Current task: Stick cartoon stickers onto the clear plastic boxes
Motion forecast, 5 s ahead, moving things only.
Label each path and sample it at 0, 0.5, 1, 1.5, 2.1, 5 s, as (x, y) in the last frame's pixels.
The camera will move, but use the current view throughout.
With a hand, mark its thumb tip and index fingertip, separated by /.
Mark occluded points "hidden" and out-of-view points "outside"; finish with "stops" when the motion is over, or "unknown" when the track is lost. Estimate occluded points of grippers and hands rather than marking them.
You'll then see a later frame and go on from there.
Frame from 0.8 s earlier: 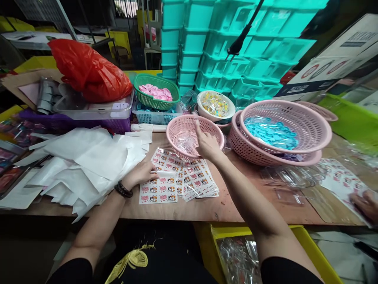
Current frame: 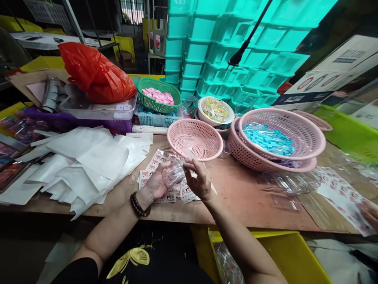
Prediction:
cartoon sticker sheet: (165, 195) (165, 195) (165, 195) (165, 195) (165, 195) (153, 190)
clear plastic box: (173, 173) (149, 161) (163, 177) (163, 178) (164, 177) hidden
small cartoon sticker: (189, 160) (194, 153) (173, 162) (167, 163) (167, 177) hidden
left hand: (172, 161)/(178, 161) (139, 158)/(148, 158) (161, 175)/(169, 168) (162, 175)/(165, 169) (156, 176)/(162, 169) (148, 177)/(146, 175)
right hand: (186, 170)/(194, 163) (194, 175)/(195, 161) (177, 180)/(186, 172) (168, 187)/(164, 165) (169, 178)/(175, 183) (234, 217)/(235, 205)

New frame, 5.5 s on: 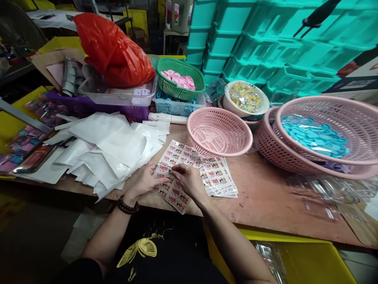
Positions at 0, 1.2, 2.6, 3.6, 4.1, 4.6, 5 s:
cartoon sticker sheet: (173, 190) (166, 176) (166, 176) (166, 176) (169, 177) (175, 181) (184, 190)
clear plastic box: (190, 159) (179, 168) (180, 172) (181, 170) hidden hidden hidden
left hand: (170, 178)/(167, 170) (181, 165)/(182, 159) (174, 165)/(178, 162) (183, 173)/(179, 163) (170, 176)/(168, 156) (171, 172)/(170, 171) (182, 183)/(180, 171)
right hand: (170, 169)/(169, 171) (198, 196)/(198, 189) (186, 173)/(193, 178) (189, 172)/(202, 158) unknown

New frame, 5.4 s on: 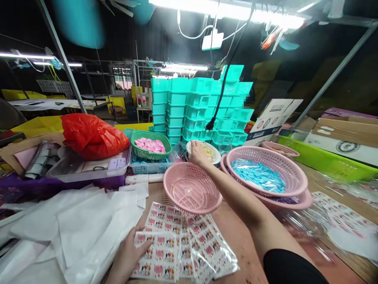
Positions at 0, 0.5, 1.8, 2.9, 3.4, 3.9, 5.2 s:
cartoon sticker sheet: (155, 256) (159, 244) outside outside outside outside outside
clear plastic box: hidden (183, 145) (177, 250) (177, 250) (172, 257) (174, 250) (175, 247)
left hand: (150, 238)/(143, 229) (146, 237)/(141, 228) (153, 283)/(148, 240) (149, 257)/(147, 269) (163, 272)/(163, 236) (169, 265)/(169, 236) (172, 260)/(168, 238)
right hand: (189, 153)/(189, 141) (192, 144)/(187, 136) (176, 264)/(183, 274) (190, 261)/(187, 244) (181, 250)/(185, 257) (180, 248)/(182, 252) (180, 247)/(181, 252)

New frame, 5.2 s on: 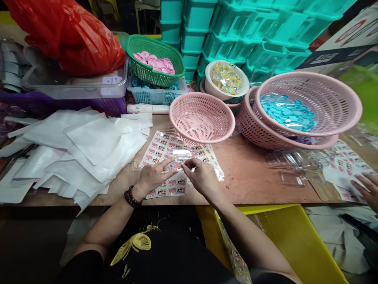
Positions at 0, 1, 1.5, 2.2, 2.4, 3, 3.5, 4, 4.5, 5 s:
cartoon sticker sheet: (168, 186) (151, 191) (163, 188) (171, 199) (175, 205) (185, 195) (186, 195) (189, 196) stops
left hand: (175, 171)/(173, 158) (160, 172)/(160, 165) (163, 175)/(160, 164) (169, 180)/(169, 177) unknown
right hand: (183, 164)/(183, 167) (179, 167)/(180, 148) (167, 185)/(169, 182) (177, 180)/(173, 178) (190, 190)/(184, 189) (189, 157)/(190, 152) (177, 154)/(187, 157) (179, 159)/(188, 163) stops

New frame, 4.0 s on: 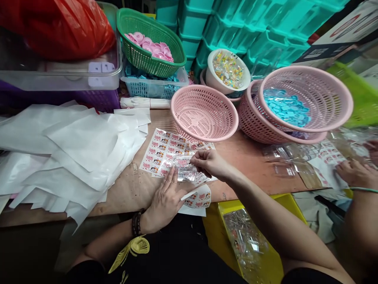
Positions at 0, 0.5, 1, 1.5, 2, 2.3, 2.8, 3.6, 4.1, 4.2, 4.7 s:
cartoon sticker sheet: (196, 198) (196, 199) (197, 199) (197, 199) (197, 199) (198, 199) (198, 198) (200, 198) (198, 193) (199, 193) (216, 205)
clear plastic box: (185, 169) (185, 169) (186, 169) (186, 170) (186, 170) (187, 171) (189, 174) (191, 170) (264, 249) (279, 265) hidden
left hand: (183, 196)/(188, 190) (182, 196)/(186, 192) (183, 197)/(186, 194) (183, 196)/(187, 193) (183, 195)/(189, 189) (185, 195)/(187, 193) (189, 193)/(199, 186) (187, 186)/(191, 185) (187, 190)/(184, 184) (190, 187)/(185, 180) (204, 195)/(198, 193)
right hand: (185, 160)/(195, 165) (187, 160)/(195, 165) (187, 159)/(196, 165) (186, 161)/(194, 165) (185, 164)/(193, 162) (187, 162)/(193, 158) (187, 162)/(193, 157) (195, 169)/(191, 149) unknown

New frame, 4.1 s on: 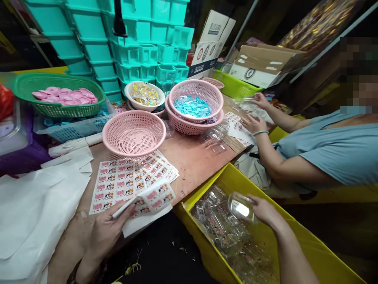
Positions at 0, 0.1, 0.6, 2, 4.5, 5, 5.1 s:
cartoon sticker sheet: (148, 204) (152, 204) (162, 207) (107, 227) (105, 258) (113, 260) (113, 262)
clear plastic box: (226, 220) (242, 226) hidden hidden hidden hidden hidden
clear plastic box: (142, 165) (142, 165) (142, 165) (142, 165) (129, 178) (136, 182) (137, 182)
left hand: (133, 208)/(134, 203) (139, 203)/(138, 199) (149, 204)/(150, 204) (80, 234)/(89, 226) (88, 199)/(90, 186) (110, 208)/(103, 188) (112, 210)/(107, 189)

